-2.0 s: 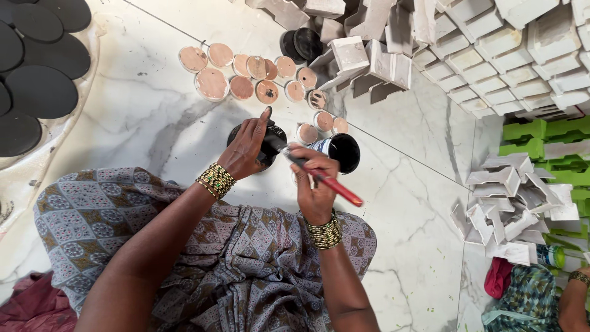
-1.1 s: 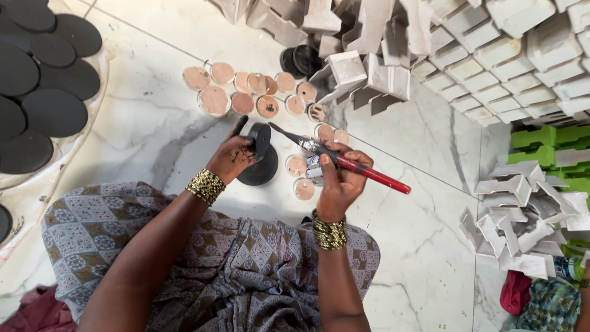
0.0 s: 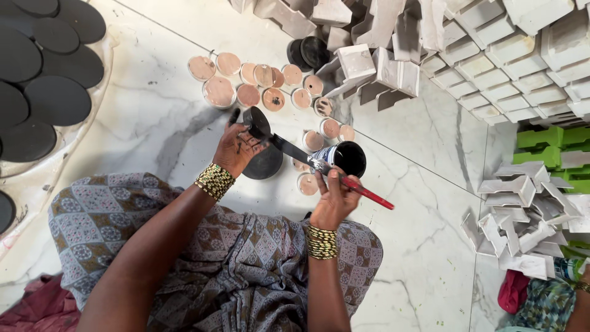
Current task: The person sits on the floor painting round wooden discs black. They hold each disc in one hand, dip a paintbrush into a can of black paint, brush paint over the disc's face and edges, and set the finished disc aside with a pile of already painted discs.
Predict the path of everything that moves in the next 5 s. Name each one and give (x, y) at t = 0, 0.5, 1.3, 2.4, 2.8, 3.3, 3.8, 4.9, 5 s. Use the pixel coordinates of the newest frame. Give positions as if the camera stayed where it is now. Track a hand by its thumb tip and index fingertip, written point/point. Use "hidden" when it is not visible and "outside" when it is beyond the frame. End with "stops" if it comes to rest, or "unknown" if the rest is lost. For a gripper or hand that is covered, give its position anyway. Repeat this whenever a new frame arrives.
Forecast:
red-handled paintbrush: (332, 172) (313, 168) (369, 162) (335, 151) (339, 154) (371, 170) (372, 190) (357, 186) (358, 182)
small black-painted wooden disc: (257, 123) (255, 120) (267, 124) outside outside hidden hidden hidden hidden
small wooden disc with white rim: (247, 95) (247, 95) (247, 95) (247, 95) (247, 95) (247, 95) (247, 95) (251, 107) (255, 132)
left hand: (247, 124)/(244, 118) (246, 118)/(242, 116) (280, 141)/(242, 85) outside outside outside (244, 187)/(256, 157) (249, 125)/(233, 83) (240, 136)/(244, 120)
right hand: (335, 173)/(348, 174) (321, 170)/(331, 171) (367, 159)/(386, 160) (342, 149)/(348, 144) (345, 156)/(350, 152) (370, 173)/(390, 171) (371, 192)/(391, 195) (369, 195)/(377, 193) (369, 191)/(377, 190)

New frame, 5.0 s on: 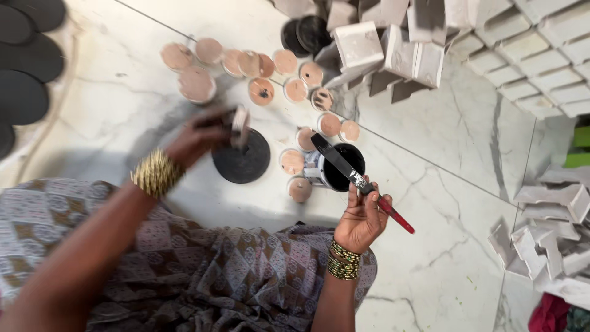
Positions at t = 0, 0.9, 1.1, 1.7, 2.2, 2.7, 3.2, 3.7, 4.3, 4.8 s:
red-handled paintbrush: (363, 184) (339, 189) (332, 204) (406, 201) (369, 179) (392, 199) (359, 176) (339, 181) (327, 191) (330, 203)
small wooden disc with white rim: (240, 127) (258, 129) (254, 129) (249, 126) (242, 127) (253, 132) (261, 129) (260, 131) (253, 127) (253, 126)
left hand: (229, 130)/(237, 111) (250, 125)/(270, 115) (244, 125)/(265, 116) (237, 127)/(252, 118) (226, 131)/(246, 115) (239, 132)/(259, 115) (254, 123)/(272, 108) (255, 122)/(275, 114) (243, 120)/(265, 112) (246, 119)/(265, 111)
right hand: (375, 196)/(385, 194) (324, 187)/(355, 194) (317, 197)/(345, 200) (392, 200)/(424, 209) (357, 173)/(372, 174) (400, 201)/(405, 209) (356, 182)/(386, 181) (326, 179)/(356, 185) (312, 189)/(337, 196) (315, 195)/(346, 203)

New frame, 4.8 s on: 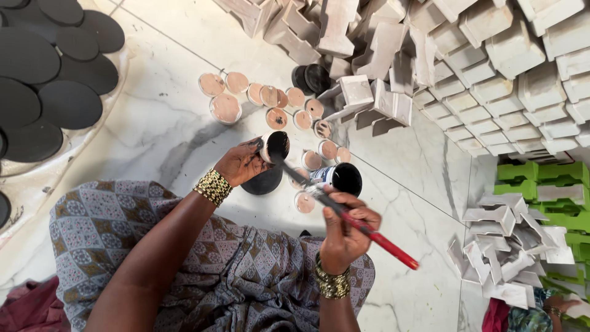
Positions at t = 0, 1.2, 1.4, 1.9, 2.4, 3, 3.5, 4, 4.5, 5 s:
red-handled paintbrush: (341, 210) (351, 201) (341, 202) (356, 209) (355, 205) (364, 193) (350, 190) (343, 193) (349, 201) (341, 205)
right hand: (327, 204)/(355, 209) (342, 202)/(368, 203) (326, 199)/(353, 200) (341, 206)/(365, 207) (341, 201)/(368, 205) (353, 190)/(381, 194) (339, 185)/(367, 192) (327, 189)/(354, 192) (339, 198)/(367, 198) (325, 198)/(349, 202)

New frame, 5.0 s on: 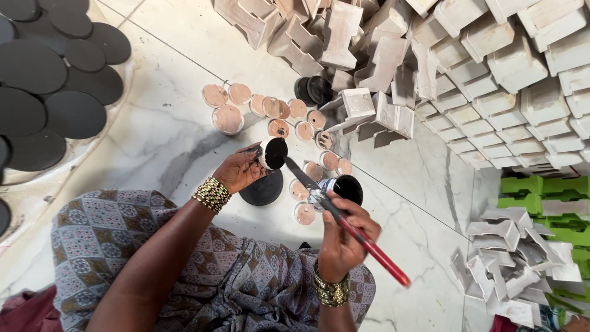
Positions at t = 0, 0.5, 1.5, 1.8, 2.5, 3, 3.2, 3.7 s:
red-handled paintbrush: (342, 219) (391, 232) (381, 226) (361, 202) (375, 216) (342, 210) (342, 207) (329, 208)
small wooden disc with white rim: (274, 153) (271, 153) (263, 155) (262, 158) (274, 155) stops
left hand: (257, 149)/(274, 140) (255, 154)/(267, 142) (249, 159)/(261, 148) (250, 163)/(261, 150) (258, 153)/(270, 142) (260, 153)/(276, 140) stops
right hand: (326, 211)/(350, 216) (371, 217)/(398, 226) (375, 222)/(389, 227) (347, 195)/(363, 196) (383, 219)/(385, 220) (332, 208)/(361, 210) (332, 206)/(358, 215) (316, 202)/(341, 208)

